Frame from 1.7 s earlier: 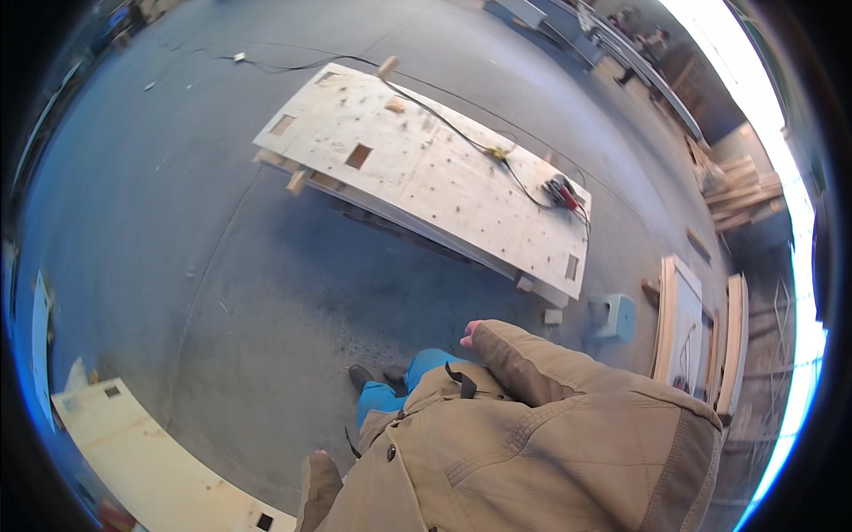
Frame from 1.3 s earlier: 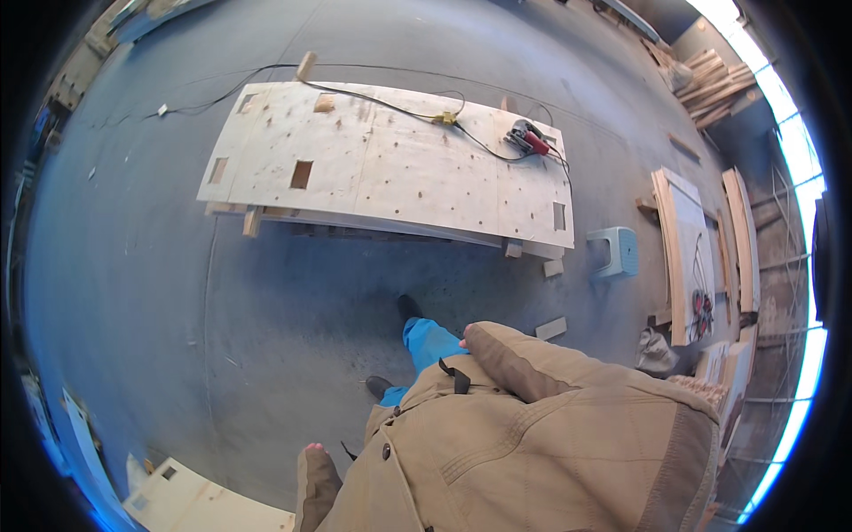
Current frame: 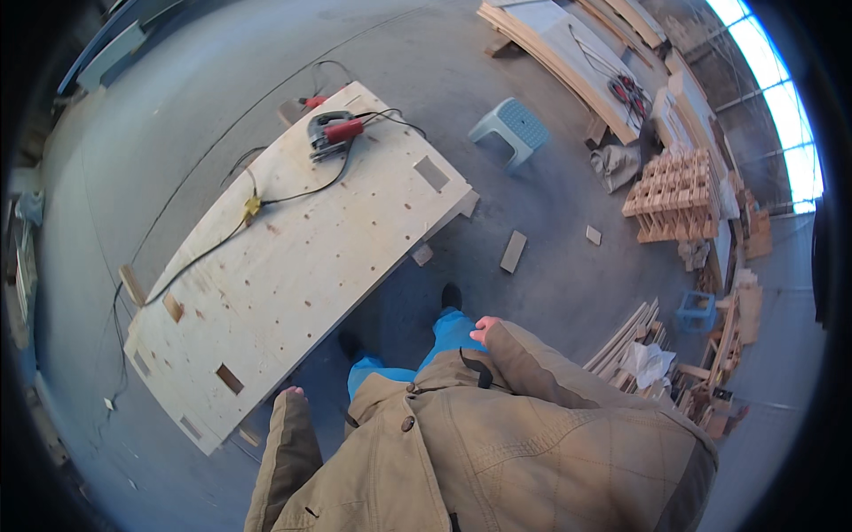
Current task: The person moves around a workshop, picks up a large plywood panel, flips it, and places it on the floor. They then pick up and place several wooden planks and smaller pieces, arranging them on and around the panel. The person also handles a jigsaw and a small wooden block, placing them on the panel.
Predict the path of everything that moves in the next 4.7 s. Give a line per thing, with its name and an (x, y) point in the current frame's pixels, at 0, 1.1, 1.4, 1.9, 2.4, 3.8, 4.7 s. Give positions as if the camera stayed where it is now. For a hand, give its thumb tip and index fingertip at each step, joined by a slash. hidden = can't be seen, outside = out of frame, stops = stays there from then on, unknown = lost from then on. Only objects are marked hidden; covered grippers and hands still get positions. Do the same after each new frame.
red and grey jigsaw: (333, 132) (333, 132) (333, 132) (333, 132) (333, 132) (329, 137) (307, 87)
left hand: (307, 396)/(301, 391) (474, 206)/(460, 204) (462, 163)/(448, 166) (474, 154)/(463, 159) (421, 70)/(413, 80) (338, 112)/(337, 135) (322, 72)/(323, 80)
right hand: (471, 335)/(478, 324) (599, 286)/(601, 289) (588, 228)/(590, 233) (576, 131)/(576, 135) (552, 92)/(556, 96) outside (390, 12)/(390, 15)

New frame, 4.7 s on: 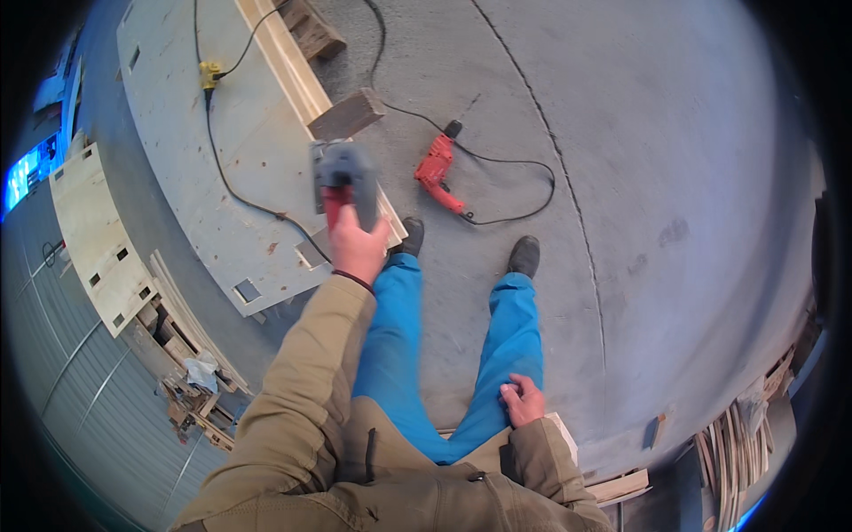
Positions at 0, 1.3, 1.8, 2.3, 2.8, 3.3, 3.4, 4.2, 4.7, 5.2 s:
red and grey jigsaw: (343, 180) (522, 159) stops
black power cord with yellow socket: (209, 77) (209, 77) (209, 77) (209, 78) (253, 2) (516, 4) (522, 42) (501, 54) stops
left hand: (385, 218)/(362, 214) (531, 201)/(527, 179) (304, 183)/(282, 173) (291, 208)/(291, 205) (375, 83)/(367, 61) (493, 141)/(490, 123) (493, 150)/(493, 134) (448, 289)/(438, 270) (341, 311)/(334, 298) (340, 381)/(335, 375)
right hand: (504, 389)/(510, 378) (505, 383)/(515, 372) (504, 367)/(510, 359) (499, 366)/(505, 358) (521, 369)/(523, 362) (541, 378)/(542, 373) (540, 377)/(541, 373) (547, 372)/(549, 368) (540, 363)/(547, 355) (528, 349)/(538, 337)

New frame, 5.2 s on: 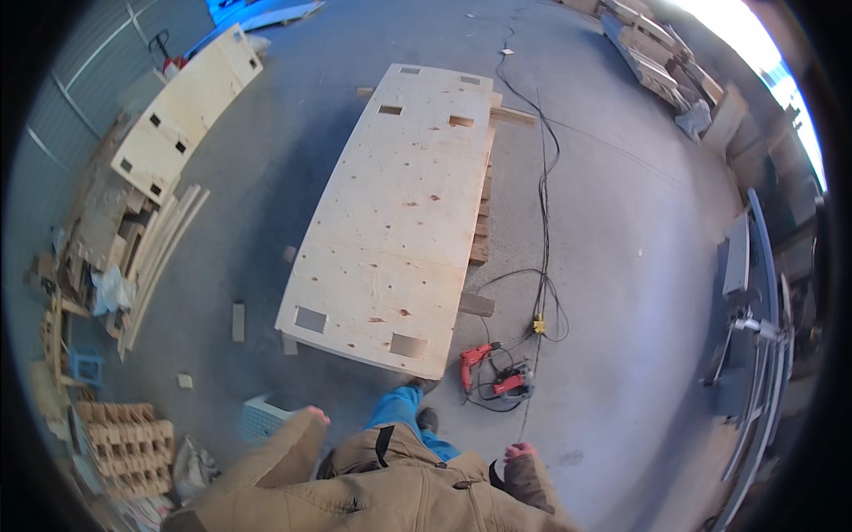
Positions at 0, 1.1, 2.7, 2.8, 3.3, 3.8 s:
left hand: (325, 431)/(321, 425) (237, 423)/(235, 421) (182, 356)/(182, 357) (179, 359)/(180, 361) (171, 354)/(173, 358) (160, 272)/(162, 275)
right hand: (508, 447)/(510, 446) (393, 404)/(405, 405) (251, 292)/(261, 292) (241, 280)/(251, 280) (229, 252)/(237, 250) (234, 186)/(237, 187)

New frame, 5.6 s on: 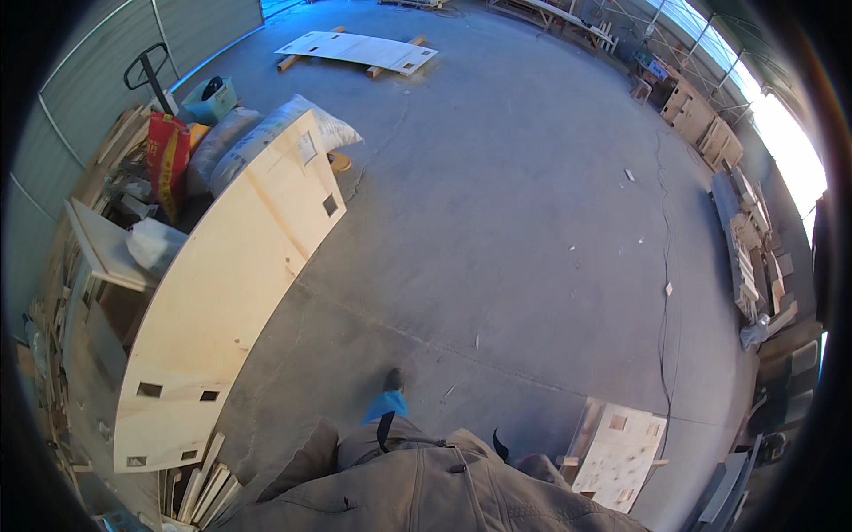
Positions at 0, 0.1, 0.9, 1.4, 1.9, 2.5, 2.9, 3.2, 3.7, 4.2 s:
left hand: (335, 432)/(333, 427) (340, 391)/(338, 388) (366, 286)/(363, 285) (385, 176)/(379, 177) (354, 156)/(354, 162) (353, 118)/(351, 123) (333, 83)/(328, 87) (325, 79)/(320, 84) (305, 71)/(304, 73) (307, 35)/(304, 37)
right hand: (521, 458)/(522, 460) (523, 455)/(523, 458) (531, 247)/(532, 248) (529, 208)/(533, 214) (488, 147)/(491, 151) (468, 100)/(473, 102) (440, 80)/(441, 84) (411, 56)/(413, 59) (406, 57)/(409, 60) (369, 51)/(370, 53)

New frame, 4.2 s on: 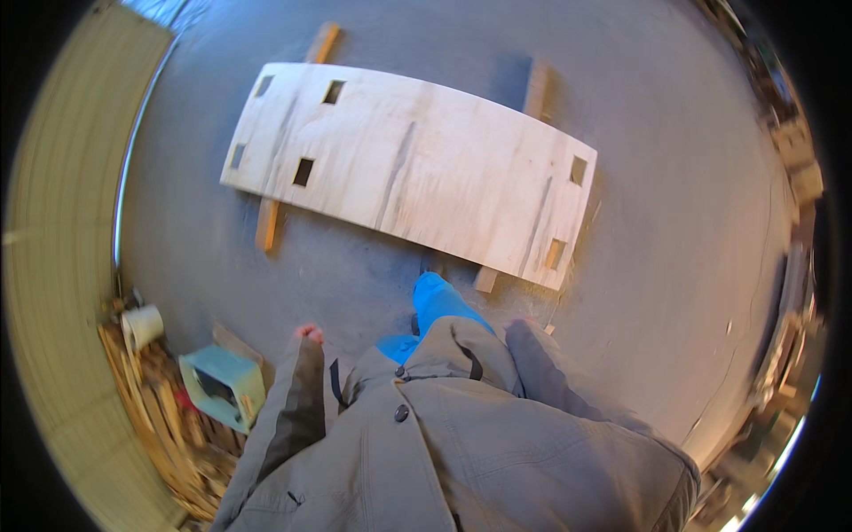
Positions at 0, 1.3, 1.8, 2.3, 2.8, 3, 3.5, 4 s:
large plywood panel with dark streaks: (410, 162) (421, 189) (422, 189) (425, 175) (435, 144) (435, 128) (427, 120) (429, 110)
left hand: (317, 331)/(312, 325) (368, 226)/(372, 242) (366, 225)/(372, 234) (374, 222)/(380, 229) (393, 139)/(401, 147) (395, 113)/(402, 124) (393, 99)/(400, 110) (280, 80)/(289, 87)
right hand: (500, 341)/(501, 333) (449, 348)/(454, 352) (448, 355)/(453, 360) (458, 332)/(460, 335) (470, 318)/(475, 322) (487, 235)/(493, 238) (519, 133)/(512, 140) (527, 142)/(524, 149)

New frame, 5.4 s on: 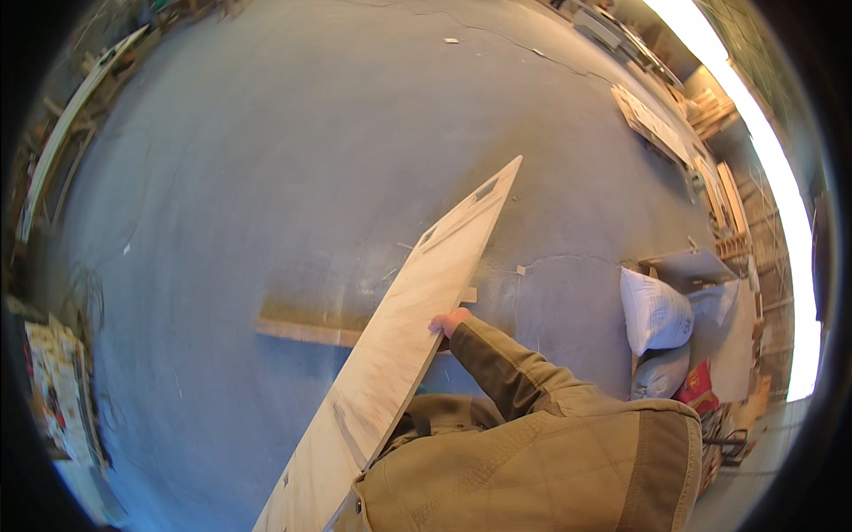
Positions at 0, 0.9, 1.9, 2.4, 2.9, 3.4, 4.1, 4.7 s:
large plywood panel with dark streaks: (379, 372) (409, 217) (500, 104) (534, 90) (555, 72) (560, 56) (553, 41) (544, 34)
left hand: (225, 490)/(230, 481) (205, 257)/(218, 257) (366, 48)/(361, 59) (444, 44)/(438, 52) (486, 27)/(483, 33) (493, 23)/(493, 29) (506, 16)/(503, 20) (502, 14)/(499, 19)
right hand: (431, 321)/(432, 323) (543, 225)/(541, 231) (583, 162)/(579, 167) (613, 146)/(610, 153) (616, 122)/(613, 126) (612, 90)/(611, 92) (599, 67)/(597, 71) (588, 55)/(587, 58)

